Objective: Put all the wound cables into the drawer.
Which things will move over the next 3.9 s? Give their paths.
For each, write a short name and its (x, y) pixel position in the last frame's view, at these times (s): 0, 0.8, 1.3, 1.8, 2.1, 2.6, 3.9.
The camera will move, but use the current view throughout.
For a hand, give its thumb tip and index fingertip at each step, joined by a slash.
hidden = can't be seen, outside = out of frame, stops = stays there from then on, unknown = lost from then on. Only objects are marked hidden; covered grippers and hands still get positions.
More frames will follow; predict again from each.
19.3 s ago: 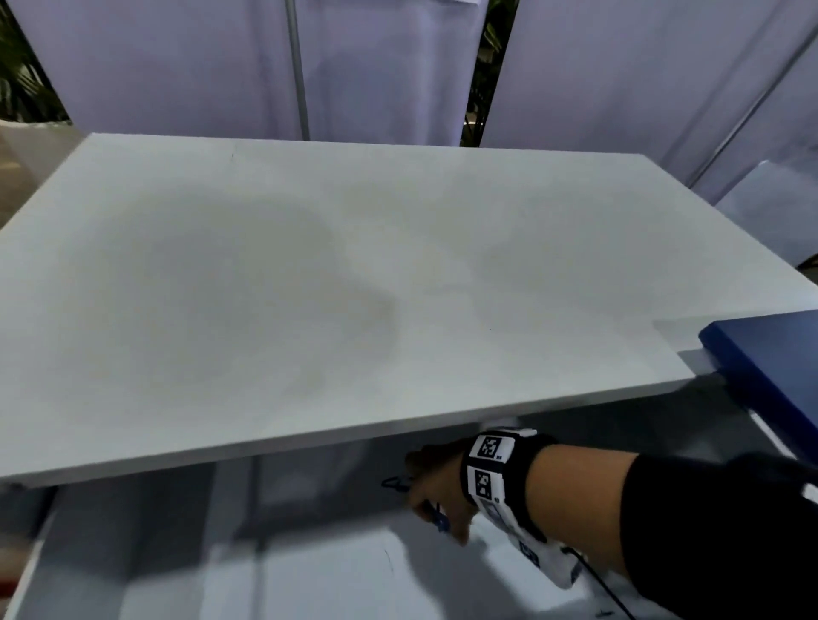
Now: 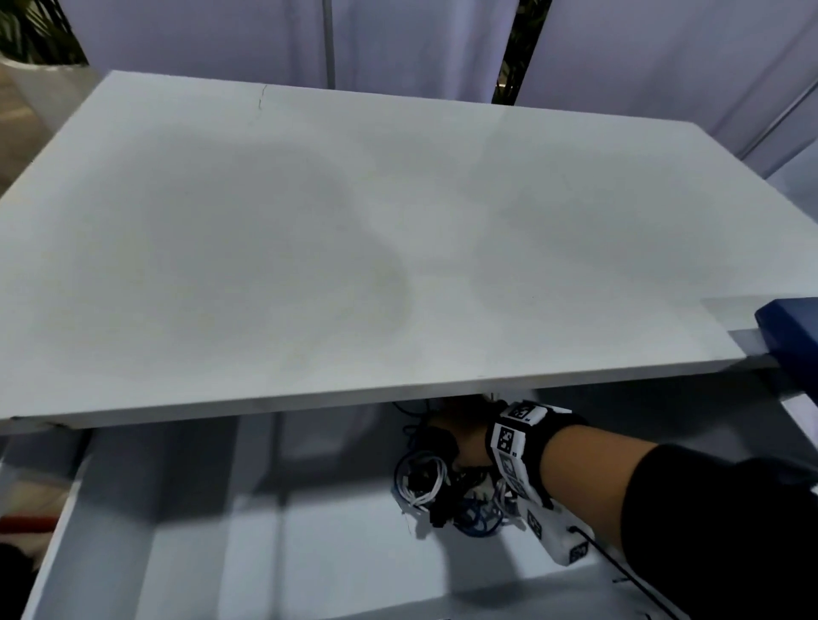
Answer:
grey drawer with metal handle: (358, 537) (358, 537) (358, 537) (473, 575) (571, 608) (537, 539) (528, 453)

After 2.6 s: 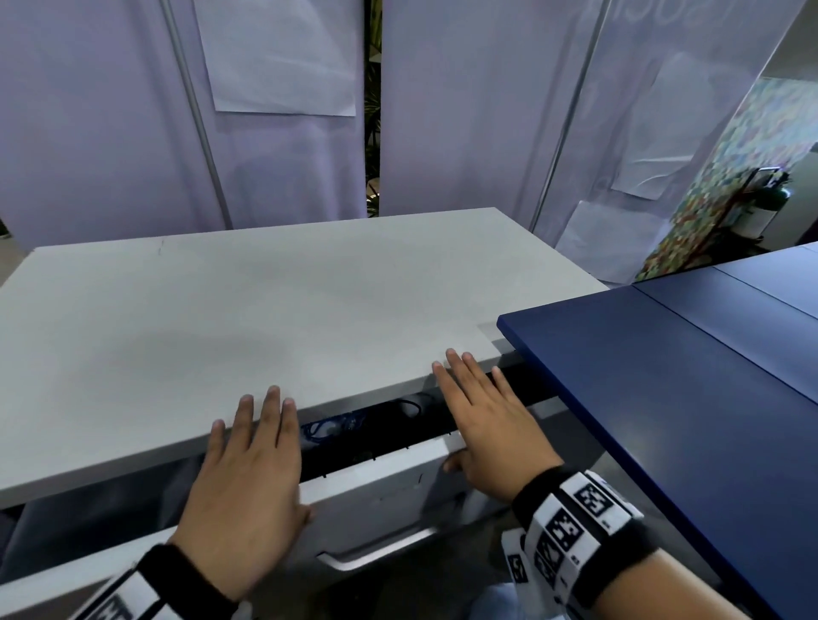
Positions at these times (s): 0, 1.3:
grey drawer with metal handle: (358, 505) (364, 455)
left hand: (324, 486)/(289, 380) (271, 452)/(295, 422)
right hand: (444, 448)/(436, 352) (434, 413)/(435, 381)

